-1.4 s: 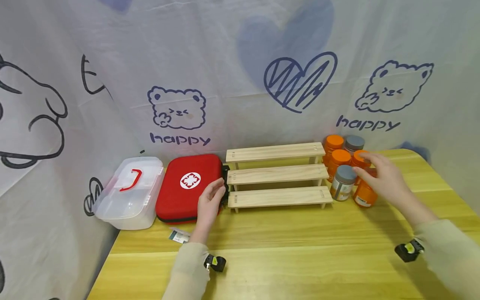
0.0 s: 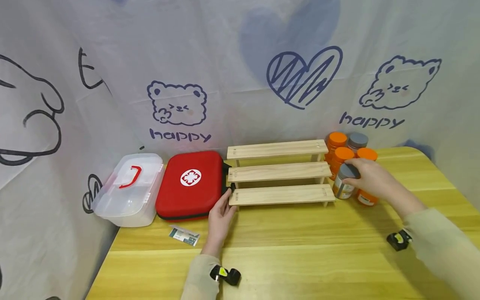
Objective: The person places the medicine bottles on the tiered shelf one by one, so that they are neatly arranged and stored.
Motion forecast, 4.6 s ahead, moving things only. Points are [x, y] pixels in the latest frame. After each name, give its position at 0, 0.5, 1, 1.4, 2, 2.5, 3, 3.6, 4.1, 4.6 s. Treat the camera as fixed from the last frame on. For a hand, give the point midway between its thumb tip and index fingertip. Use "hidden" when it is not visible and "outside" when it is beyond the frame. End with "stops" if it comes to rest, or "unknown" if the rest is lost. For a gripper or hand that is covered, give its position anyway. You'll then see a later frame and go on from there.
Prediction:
gray-capped medicine bottle: [345, 182] [345, 182] [346, 165] [304, 150] [246, 139] [240, 139] stops
right hand: [336, 171] [336, 170] [339, 154] [297, 138] [238, 129] [231, 128] [231, 128] [231, 128] [233, 125] [260, 148]

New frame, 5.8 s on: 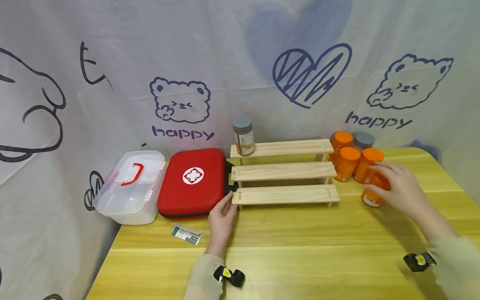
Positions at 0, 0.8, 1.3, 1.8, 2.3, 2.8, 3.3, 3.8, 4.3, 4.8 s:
orange medicine bottle: [376, 189] [378, 189] [376, 190] [367, 187] [346, 161] [304, 139] [284, 135] stops
right hand: [359, 177] [368, 175] [366, 175] [356, 173] [336, 146] [297, 126] [276, 122] [275, 123] [278, 124] [305, 138]

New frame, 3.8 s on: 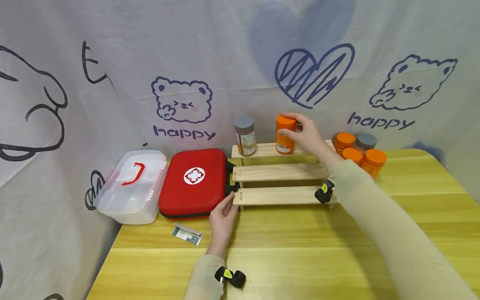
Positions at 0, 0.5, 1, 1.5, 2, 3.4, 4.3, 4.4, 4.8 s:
orange medicine bottle: [351, 157] [351, 157] [351, 157] [351, 157] [348, 168] [345, 145] [321, 133] stops
right hand: [277, 124] [280, 124] [307, 138] [335, 154] [338, 156] [333, 130] [314, 121] stops

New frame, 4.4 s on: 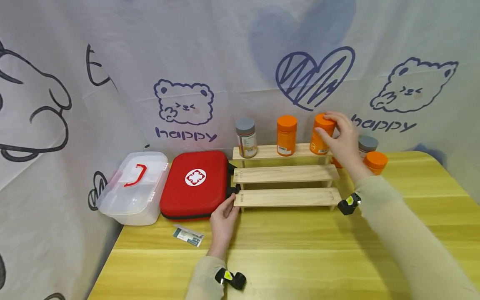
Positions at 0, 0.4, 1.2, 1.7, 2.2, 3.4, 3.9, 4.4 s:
orange medicine bottle: [374, 163] [374, 163] [374, 163] [374, 163] [371, 172] [353, 168] [307, 172] [265, 167]
right hand: [314, 124] [315, 124] [324, 120] [356, 143] [361, 158] [347, 156] [301, 162] [260, 158]

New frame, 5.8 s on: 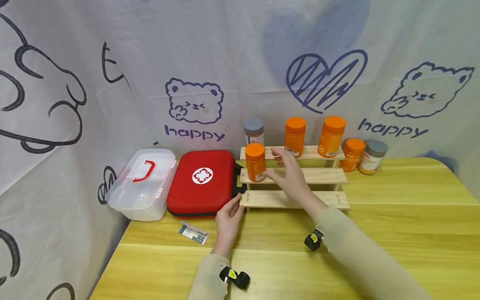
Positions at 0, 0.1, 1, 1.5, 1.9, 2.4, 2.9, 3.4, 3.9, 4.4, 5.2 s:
orange medicine bottle: [351, 155] [351, 155] [351, 155] [351, 154] [348, 154] [350, 156] [355, 170] [362, 182] [365, 180] [329, 169] [297, 164]
right hand: [264, 161] [269, 163] [342, 160] [344, 144] [341, 142] [343, 145] [347, 158] [354, 170] [356, 168] [322, 156] [289, 153]

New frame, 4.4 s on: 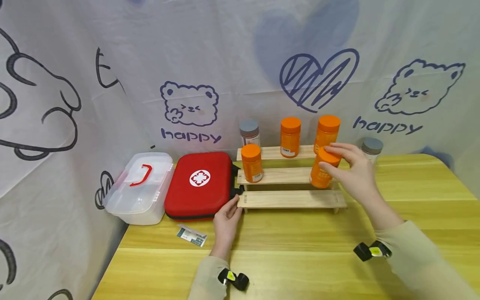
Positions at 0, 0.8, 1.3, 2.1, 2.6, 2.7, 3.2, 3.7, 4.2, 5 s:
orange medicine bottle: [324, 167] [293, 163] stops
gray-capped medicine bottle: [371, 150] [371, 150] [371, 150] [371, 150] [371, 150] [360, 155] [361, 154] [359, 157] [357, 165] [351, 176]
right hand: [317, 155] [285, 153] [283, 153] [310, 153] [351, 144] [355, 143] [360, 142] [356, 146] [352, 154] [347, 165]

